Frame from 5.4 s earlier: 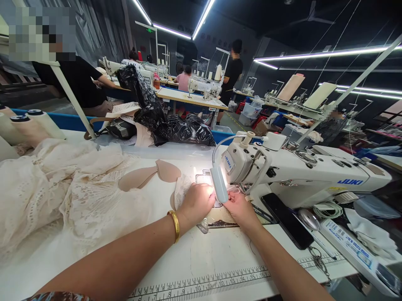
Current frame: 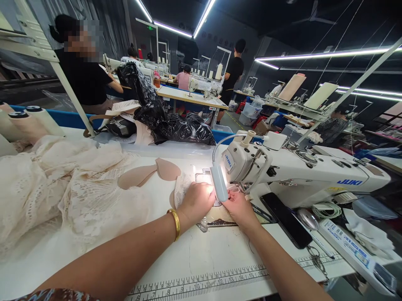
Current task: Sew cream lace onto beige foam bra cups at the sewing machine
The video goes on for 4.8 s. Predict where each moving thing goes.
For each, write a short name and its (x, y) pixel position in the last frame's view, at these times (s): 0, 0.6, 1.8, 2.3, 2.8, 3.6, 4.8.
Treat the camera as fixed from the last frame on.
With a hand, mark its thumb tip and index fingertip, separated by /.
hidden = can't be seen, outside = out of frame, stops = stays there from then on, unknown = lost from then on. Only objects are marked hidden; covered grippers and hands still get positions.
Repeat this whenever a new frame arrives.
lace-covered beige bra cup: (187, 191) (188, 190) (202, 212) (204, 200) (208, 207) (210, 215) (211, 214)
left hand: (214, 191)/(210, 199) (215, 194)/(211, 202) (197, 200)/(197, 210) unknown
right hand: (224, 194)/(224, 201) (223, 194)/(226, 201) (228, 213)/(217, 215) (215, 210)/(211, 205) (220, 213)/(215, 212) (227, 217)/(215, 218) (227, 212)/(216, 210)

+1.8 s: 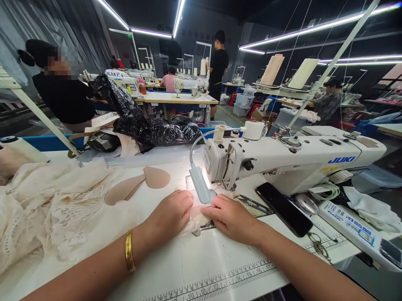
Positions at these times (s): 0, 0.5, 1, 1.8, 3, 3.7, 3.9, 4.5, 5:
lace-covered beige bra cup: (195, 216) (199, 202) (203, 210) (203, 218) (205, 216) (203, 215) (203, 215) (200, 209) (186, 236)
right hand: (223, 212)/(212, 216) (211, 211)/(207, 206) (215, 213)/(210, 213) (222, 218)/(210, 220) (221, 212)/(210, 212) (225, 208)/(214, 209) (224, 208)/(214, 210) (224, 206)/(216, 208) (203, 231)/(204, 211)

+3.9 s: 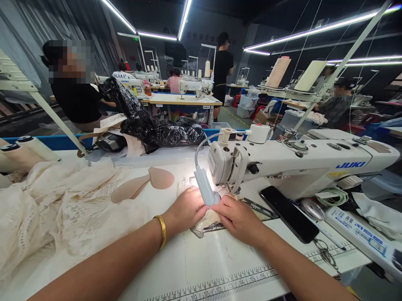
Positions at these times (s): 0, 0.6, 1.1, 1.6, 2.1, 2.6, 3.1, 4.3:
lace-covered beige bra cup: (206, 217) (203, 211) (189, 239) (196, 262) (200, 263) (203, 281) (203, 278) (214, 226)
left hand: (212, 202)/(212, 209) (198, 199)/(201, 206) outside/(221, 286) (203, 257)/(202, 235) (180, 242)/(194, 221) (203, 253)/(205, 235) (202, 244)/(204, 234) (208, 233)/(208, 248)
right hand: (227, 211)/(217, 213) (227, 209)/(219, 211) (206, 233)/(207, 213) (219, 282)/(211, 263) (229, 271)/(224, 242) (227, 267)/(221, 231) (228, 264)/(224, 231) (225, 209)/(221, 218)

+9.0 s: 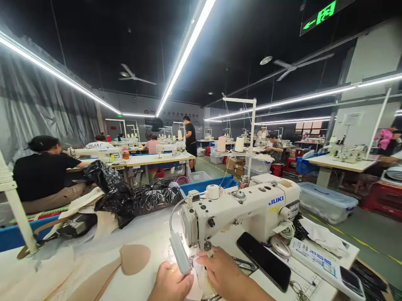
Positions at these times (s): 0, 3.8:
lace-covered beige bra cup: (197, 280) (205, 287)
right hand: (212, 272)/(202, 267) (224, 276)/(211, 276)

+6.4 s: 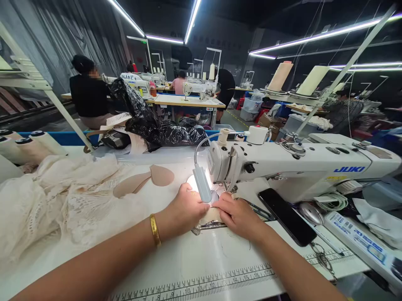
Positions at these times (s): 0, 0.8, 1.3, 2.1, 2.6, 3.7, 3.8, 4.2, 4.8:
lace-covered beige bra cup: (201, 197) (199, 189) (194, 181) stops
sheer cream lace piece: hidden (153, 240) outside (159, 293) (175, 256) (162, 299) (162, 299) outside (190, 215)
beige foam bra cup: (162, 176) (162, 176) (162, 176) (162, 176) (162, 178) (184, 229) (177, 243) (175, 268) (200, 210)
right hand: (228, 208)/(218, 210) (224, 211)/(218, 210) (188, 258)/(175, 247) (186, 267)/(190, 240) (199, 217)/(205, 223) (205, 238)/(208, 230) (204, 248)/(200, 238) (202, 243)/(187, 236) (216, 215)/(210, 224)

